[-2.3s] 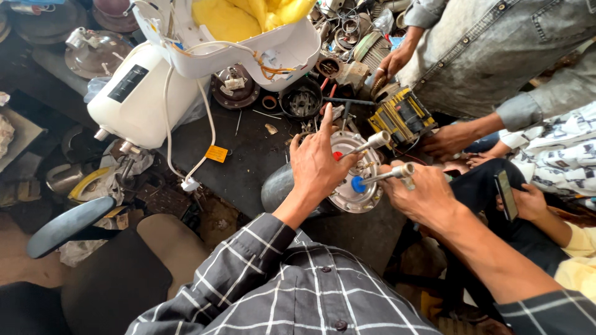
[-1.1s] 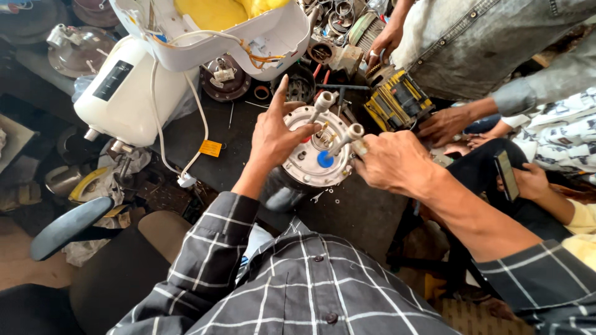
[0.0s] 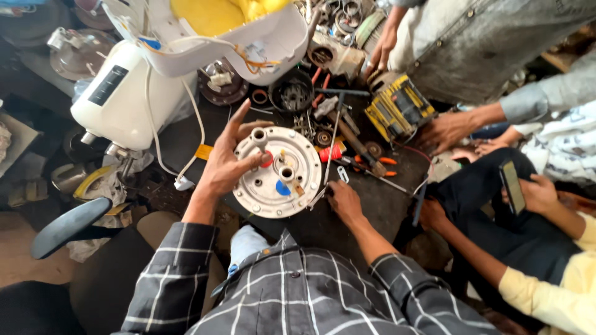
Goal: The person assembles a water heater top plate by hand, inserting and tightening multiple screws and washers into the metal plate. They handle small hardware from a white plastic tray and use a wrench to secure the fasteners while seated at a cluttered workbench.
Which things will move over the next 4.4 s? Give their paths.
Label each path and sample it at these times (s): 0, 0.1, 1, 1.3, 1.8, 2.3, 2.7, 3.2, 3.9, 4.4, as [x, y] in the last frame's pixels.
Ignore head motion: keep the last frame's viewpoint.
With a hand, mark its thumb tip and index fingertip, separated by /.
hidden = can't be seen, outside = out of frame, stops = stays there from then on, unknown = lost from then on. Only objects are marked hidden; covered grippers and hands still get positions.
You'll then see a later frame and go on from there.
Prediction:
water heater tank with round metal top plate: [277, 173] [275, 174] [267, 177] [263, 178] stops
small metal screw: hidden hidden [333, 152] [298, 148] hidden hidden hidden hidden hidden hidden
left hand: [267, 158]/[247, 103] [263, 161]/[246, 104] [239, 170]/[224, 138] [236, 171]/[217, 137] [235, 171]/[214, 135] [233, 171]/[210, 135] stops
right hand: [326, 197]/[330, 188] [327, 199]/[331, 191] [340, 158]/[339, 149] [303, 152]/[295, 138] [299, 153]/[295, 149] [289, 153]/[292, 148] [293, 150]/[297, 144] [281, 148]/[303, 145] [293, 149]/[314, 143] [293, 147]/[299, 136]

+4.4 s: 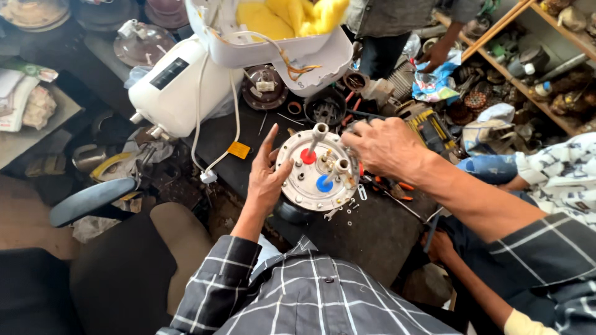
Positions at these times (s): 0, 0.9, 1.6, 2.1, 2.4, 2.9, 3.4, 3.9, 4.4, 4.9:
right hand: [352, 150]/[357, 142] [345, 153]/[365, 146] [349, 155]/[362, 147] [347, 149]/[352, 143] [346, 154]/[352, 143] [345, 157]/[371, 153] [348, 157]/[354, 142] [354, 155]/[362, 151] [354, 146]/[361, 144] [352, 147]/[364, 145]

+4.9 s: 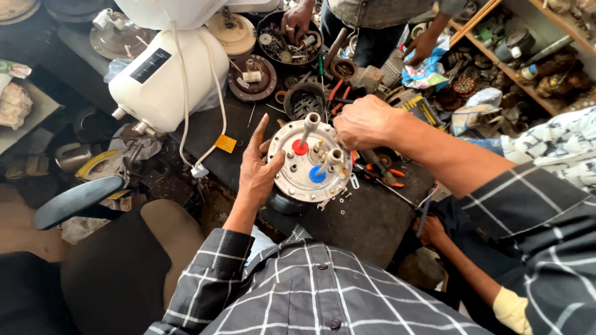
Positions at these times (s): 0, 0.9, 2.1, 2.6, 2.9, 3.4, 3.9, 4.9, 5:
left hand: [283, 153]/[265, 115] [283, 158]/[258, 121] [283, 158]/[244, 135] [274, 166]/[246, 136] stops
right hand: [342, 136]/[355, 134] [341, 141]/[352, 138] [349, 194]/[350, 189] [350, 201]/[350, 196] [352, 200]/[353, 188] [349, 200]/[349, 194] [342, 203]/[345, 196] [353, 205]/[354, 199] [353, 204]/[353, 200]

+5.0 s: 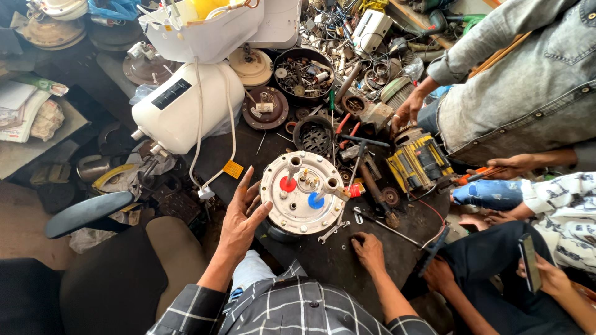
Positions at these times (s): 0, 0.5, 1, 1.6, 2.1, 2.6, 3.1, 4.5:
small metal screw with washer: hidden hidden [358, 199] [353, 187] [362, 186] [346, 172] hidden hidden
left hand: [270, 204]/[250, 169] [270, 204]/[251, 169] [269, 206]/[250, 169] [273, 208]/[254, 169] [281, 204]/[275, 148] [295, 193]/[332, 130] [297, 189]/[332, 124] [311, 190]/[337, 124]
right hand: [354, 239]/[355, 235] [355, 237]/[355, 235] [368, 197]/[363, 192] [362, 184]/[362, 178] [366, 190]/[364, 181] [348, 180]/[352, 169] [341, 178]/[341, 167] [348, 182]/[365, 182]

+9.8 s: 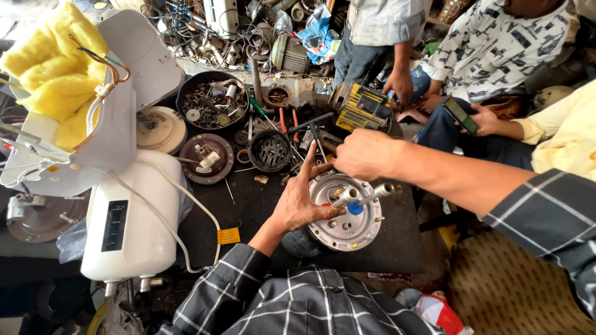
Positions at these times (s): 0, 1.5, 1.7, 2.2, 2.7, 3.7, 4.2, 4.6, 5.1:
water heater tank with round metal top plate: [341, 213] [352, 215] [353, 216] [344, 221] [344, 228] [333, 224] [329, 219] [317, 209] [315, 216]
left hand: [345, 213]/[310, 139] [346, 220]/[300, 155] [352, 219]/[297, 160] [339, 229]/[276, 177] [333, 238]/[275, 189] [300, 225]/[258, 207] [296, 224]/[254, 211] [296, 229]/[255, 238] [288, 222]/[245, 212]
right hand: [350, 169]/[356, 164] [335, 177]/[340, 167] [334, 176]/[335, 165] [316, 182]/[319, 172] [314, 182]/[314, 170] [312, 178]/[317, 168] [329, 159]/[328, 147] [378, 191]/[375, 186] [361, 189]/[363, 179]

